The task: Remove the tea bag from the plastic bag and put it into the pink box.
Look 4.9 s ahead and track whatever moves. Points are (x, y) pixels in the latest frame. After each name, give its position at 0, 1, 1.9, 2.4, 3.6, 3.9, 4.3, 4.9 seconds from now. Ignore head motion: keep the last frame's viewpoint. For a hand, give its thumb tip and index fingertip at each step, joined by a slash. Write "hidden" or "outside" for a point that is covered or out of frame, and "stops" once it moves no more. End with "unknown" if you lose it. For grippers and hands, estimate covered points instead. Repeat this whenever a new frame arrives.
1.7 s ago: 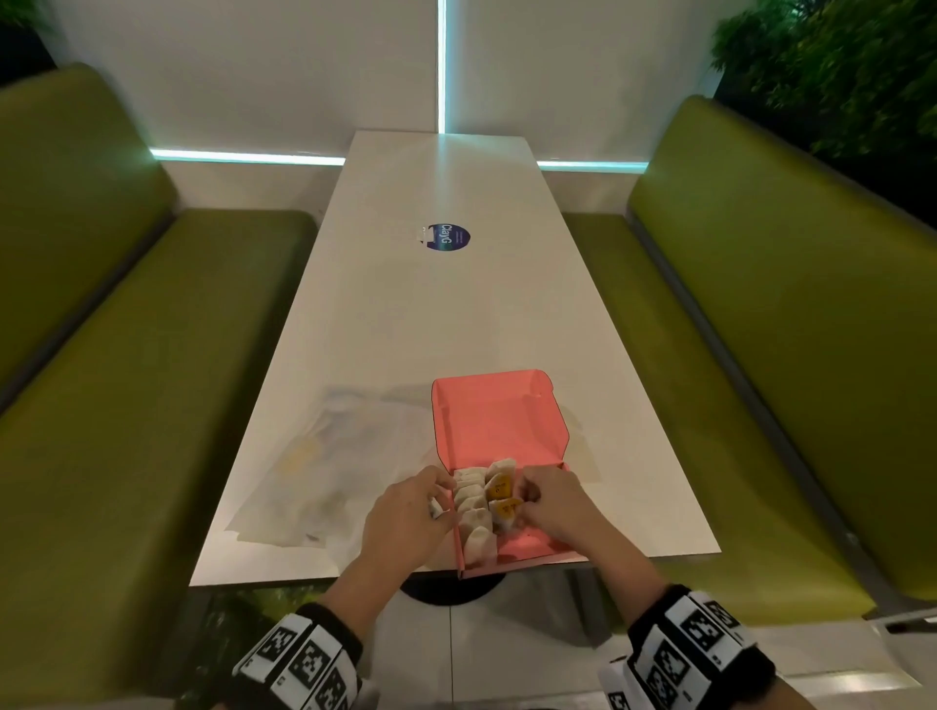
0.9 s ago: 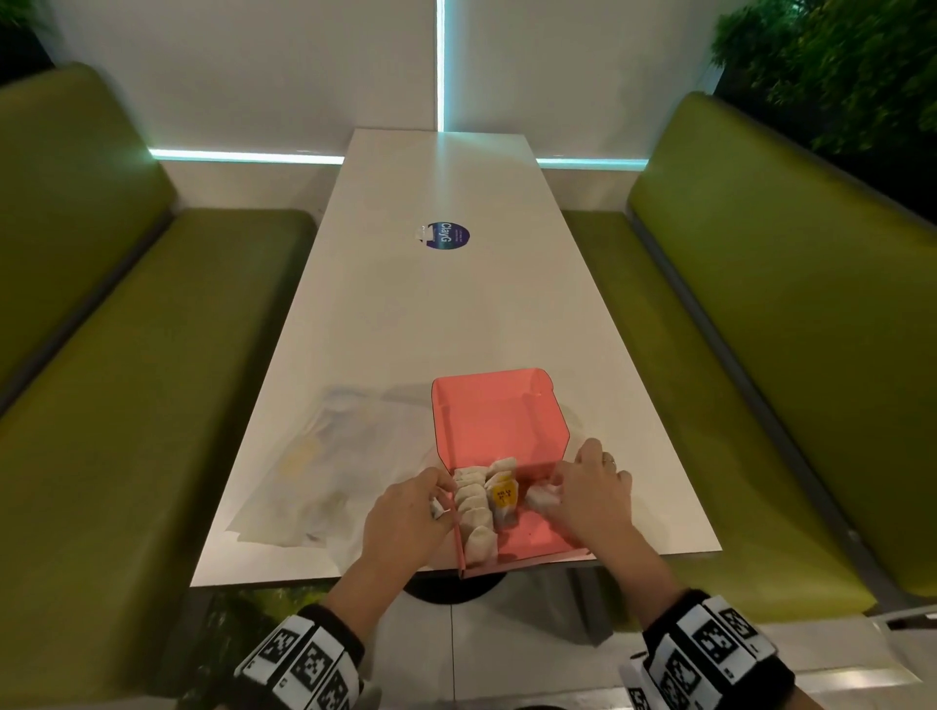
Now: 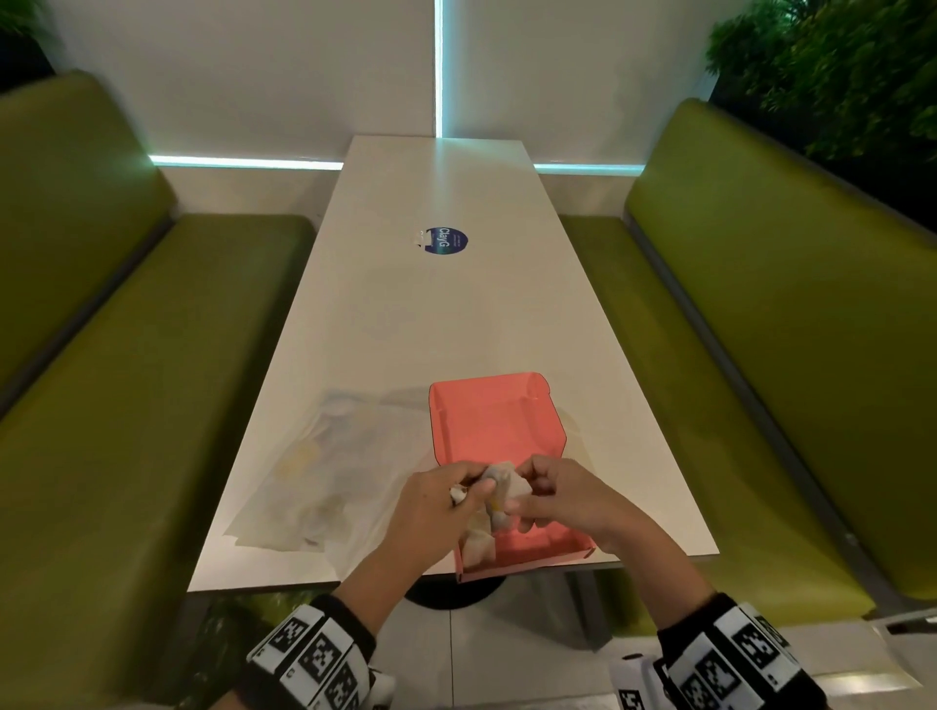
white tea bag with yellow tag: (507, 485) (540, 530) (504, 514) (501, 499) (503, 517) stops
white tea bag with yellow tag: hidden hidden hidden hidden (437, 502) (452, 502) (483, 470) (488, 477)
bunch of tea bags: (458, 493) (445, 497) (434, 518) (435, 517) (432, 517) (444, 520) (442, 508) (439, 491)
left hand: (489, 477)/(496, 468) (468, 486)/(467, 469) (470, 524)/(445, 475) (466, 525)/(447, 475) (422, 437)/(450, 467) (421, 436)/(473, 461) (475, 474)/(480, 487) (482, 486)/(474, 459)
right hand: (505, 503)/(509, 491) (539, 506)/(548, 519) (510, 537)/(514, 490) (488, 504)/(503, 487) (491, 480)/(494, 463) (459, 498)/(469, 489) (488, 473)/(493, 450) (487, 487)/(481, 462)

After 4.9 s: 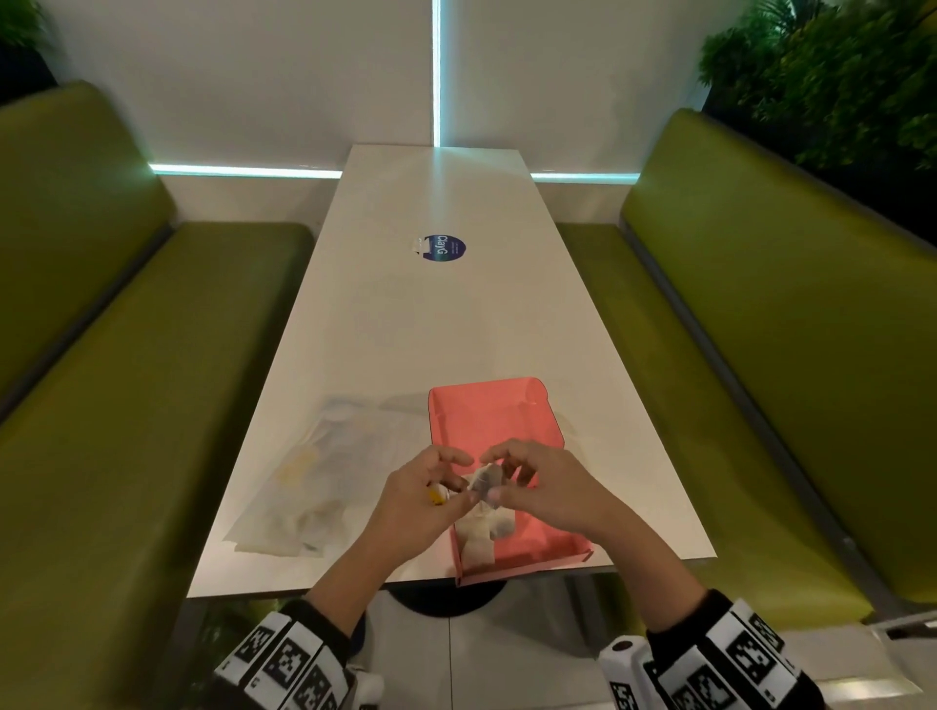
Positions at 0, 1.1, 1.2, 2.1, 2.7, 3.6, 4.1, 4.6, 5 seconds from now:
white tea bag with yellow tag: (486, 480) (479, 470) (483, 472) (503, 527) (487, 488) (491, 470) (496, 466) (480, 458) (482, 461)
left hand: (481, 489)/(472, 463) (486, 468)/(481, 471) (481, 471)/(481, 474) (501, 495)/(496, 454) (484, 472)/(488, 470) (481, 474)/(478, 465) (486, 476)/(485, 463) (467, 454)/(469, 454) (470, 450)/(471, 457)
right hand: (485, 490)/(480, 466) (486, 457)/(484, 475) (493, 466)/(484, 439) (496, 500)/(506, 496) (496, 483)/(500, 478) (489, 484)/(489, 479) (495, 463)/(490, 449) (490, 488)/(491, 479) (484, 499)/(484, 478)

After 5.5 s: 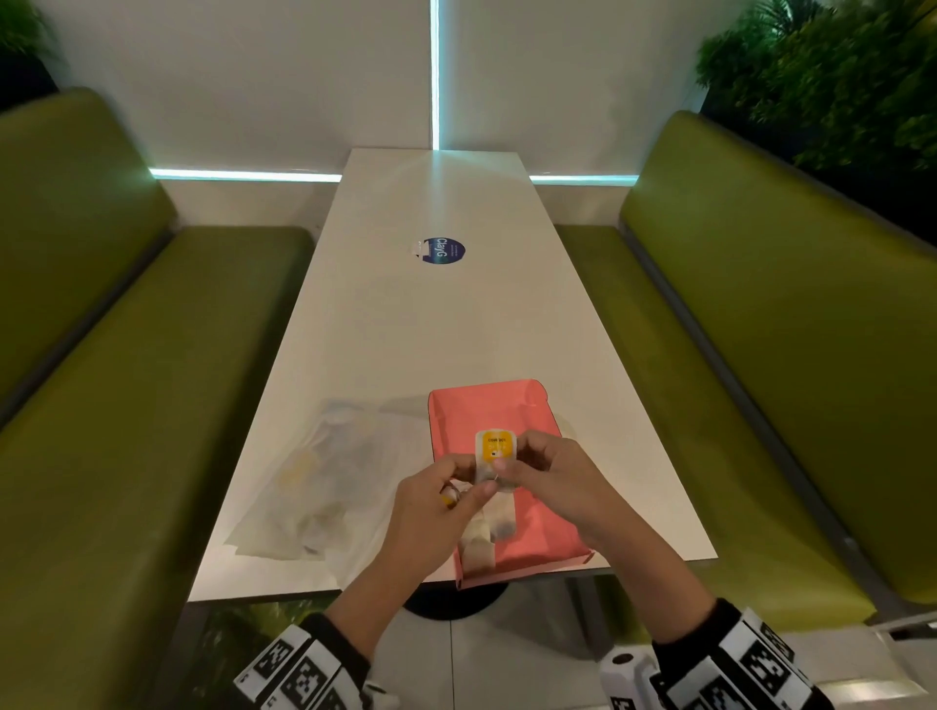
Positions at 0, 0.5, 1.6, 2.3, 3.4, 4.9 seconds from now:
white tea bag with yellow tag: (495, 454) (507, 456) (505, 530) (500, 520) stops
white tea bag with yellow tag: hidden hidden hidden hidden (451, 513) (488, 495)
bunch of tea bags: (447, 498) (441, 499) hidden hidden (440, 506) (409, 473)
left hand: (493, 481)/(493, 466) (477, 483)/(484, 480) (465, 530)/(444, 487) (463, 527)/(441, 496) (419, 438)/(464, 437) (409, 430)/(422, 458)
right hand: (491, 460)/(492, 459) (503, 460)/(514, 464) (501, 535)/(502, 530) (501, 530)/(515, 521) (459, 506)/(453, 472) (497, 485)/(491, 464)

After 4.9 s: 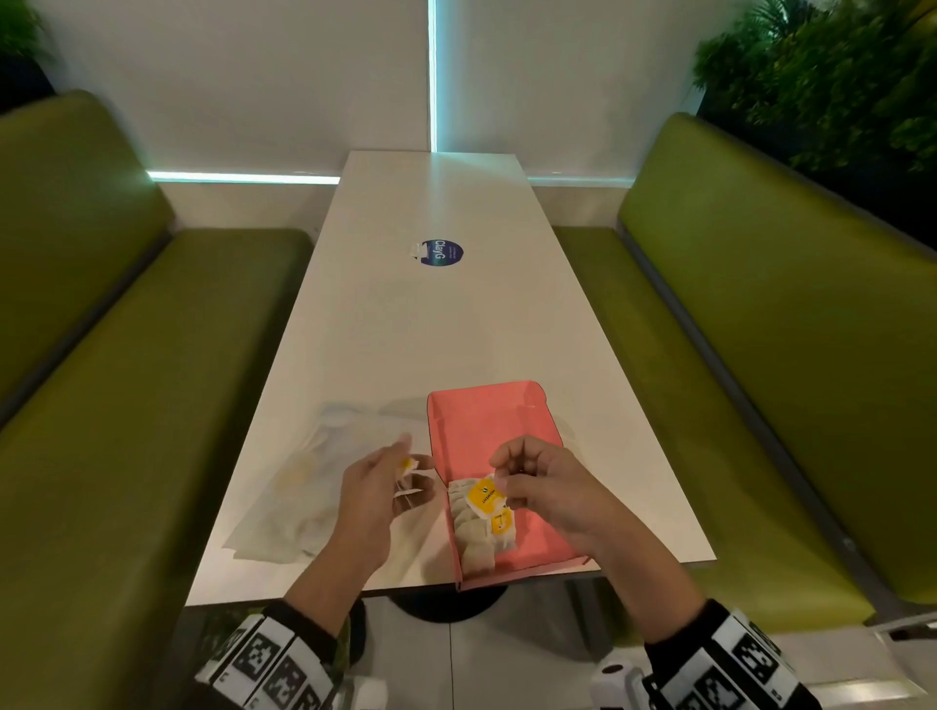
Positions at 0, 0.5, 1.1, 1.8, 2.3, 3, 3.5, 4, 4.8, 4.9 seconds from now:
white tea bag with yellow tag: (486, 498) (475, 493) (467, 466) (469, 471) (486, 478) (479, 480) (483, 485) (477, 476) (489, 464) (487, 464)
bunch of tea bags: (407, 476) (445, 518) (438, 495) (434, 479) (448, 501) (443, 490) (446, 492) (439, 486) (454, 484) (452, 484)
left hand: (407, 433)/(420, 461) (486, 501)/(482, 496) (474, 472)/(478, 454) (482, 474)/(467, 475) (495, 508)/(492, 453) (485, 473)/(486, 483) (493, 488)/(489, 483) (480, 474)/(474, 478) (491, 470)/(489, 461) (489, 468)/(486, 460)
right hand: (495, 487)/(490, 466) (480, 491)/(486, 466) (476, 466)/(476, 459) (475, 470)/(480, 463) (499, 475)/(502, 477) (495, 468)/(499, 472) (483, 487)/(480, 475) (497, 498)/(505, 498) (486, 485)/(482, 478) (485, 487)/(484, 480)

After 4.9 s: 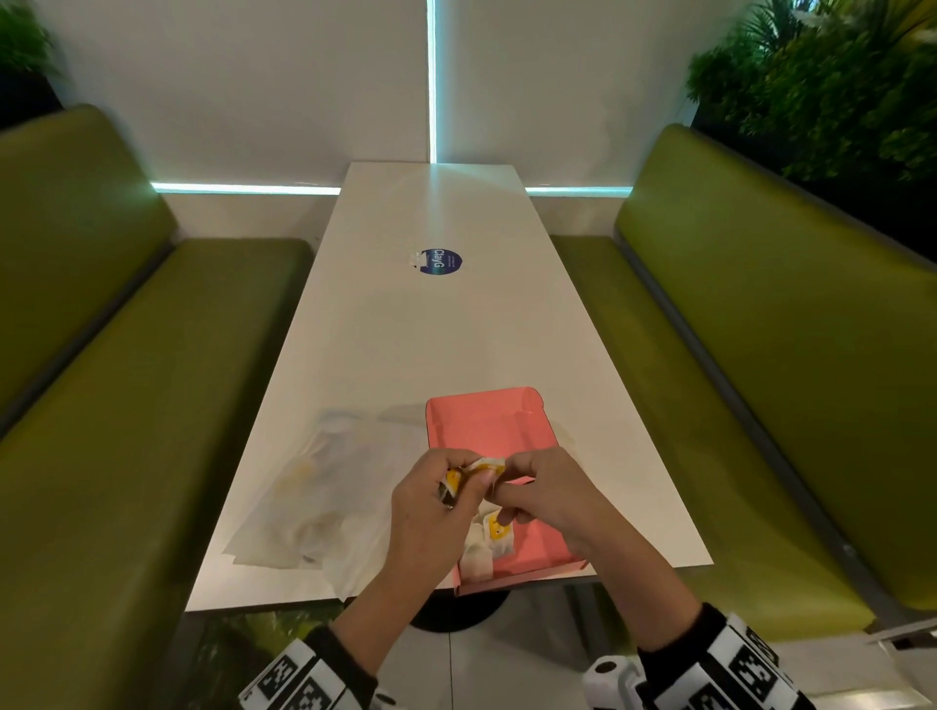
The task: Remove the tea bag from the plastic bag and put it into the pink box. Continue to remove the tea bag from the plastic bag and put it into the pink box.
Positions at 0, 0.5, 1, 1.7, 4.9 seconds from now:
translucent plastic bag: (331, 495) (331, 495) (331, 495) (331, 495) (312, 480)
left hand: (486, 472)/(483, 464) (481, 464)/(476, 466) (477, 460)/(473, 456) (497, 474)/(493, 465) (276, 495)/(269, 487)
right hand: (483, 491)/(482, 484) (482, 493)/(488, 462) (479, 476)/(478, 467) (491, 469)/(494, 461) (312, 500)/(328, 499)

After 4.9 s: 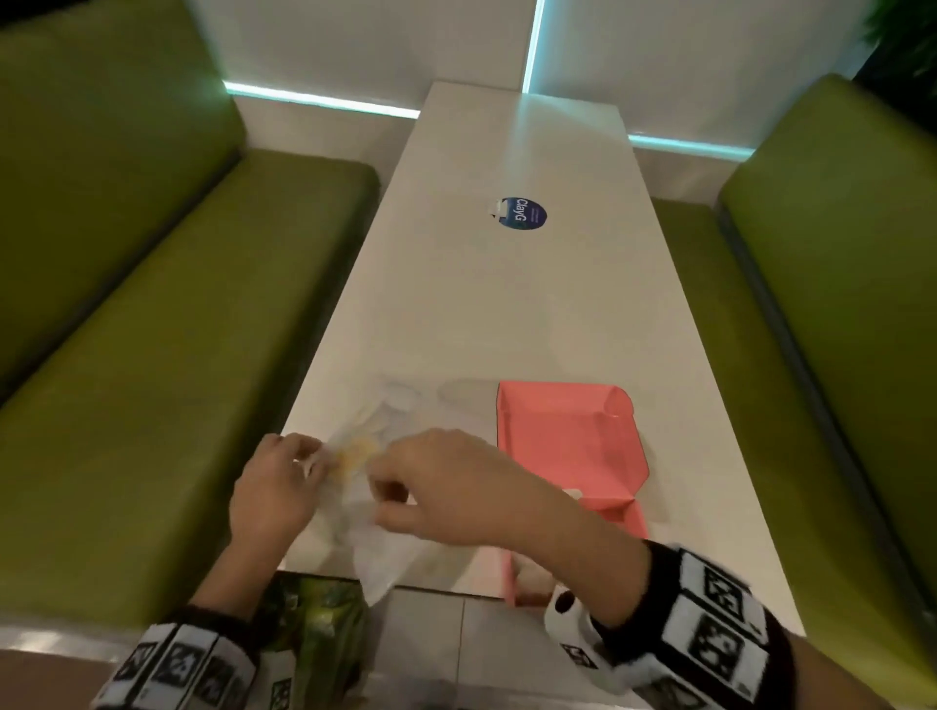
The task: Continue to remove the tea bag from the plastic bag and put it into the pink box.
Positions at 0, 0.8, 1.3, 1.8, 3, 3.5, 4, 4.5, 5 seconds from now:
translucent plastic bag: (372, 468) (379, 470) (354, 458) (357, 462) (380, 473) stops
bunch of tea bags: hidden hidden hidden hidden (530, 479) (496, 533) (498, 528) (478, 518) (500, 521)
white tea bag with yellow tag: hidden hidden hidden hidden hidden hidden (525, 513) (595, 506) (569, 547)
left hand: (326, 460)/(319, 449) (366, 494)/(373, 481) (330, 535)/(369, 473) (336, 537)/(374, 467) (460, 409)/(500, 457) (517, 450)/(539, 501) (523, 465)/(538, 490) (482, 430)/(510, 502) (547, 484)/(532, 499)
right hand: (373, 500)/(391, 501) (419, 540)/(411, 530) (381, 462)/(383, 457) (375, 462)/(378, 465) (540, 448)/(543, 447) (508, 522)/(502, 493) (526, 498)/(551, 489) (583, 509)/(586, 501) (577, 540)/(580, 530)

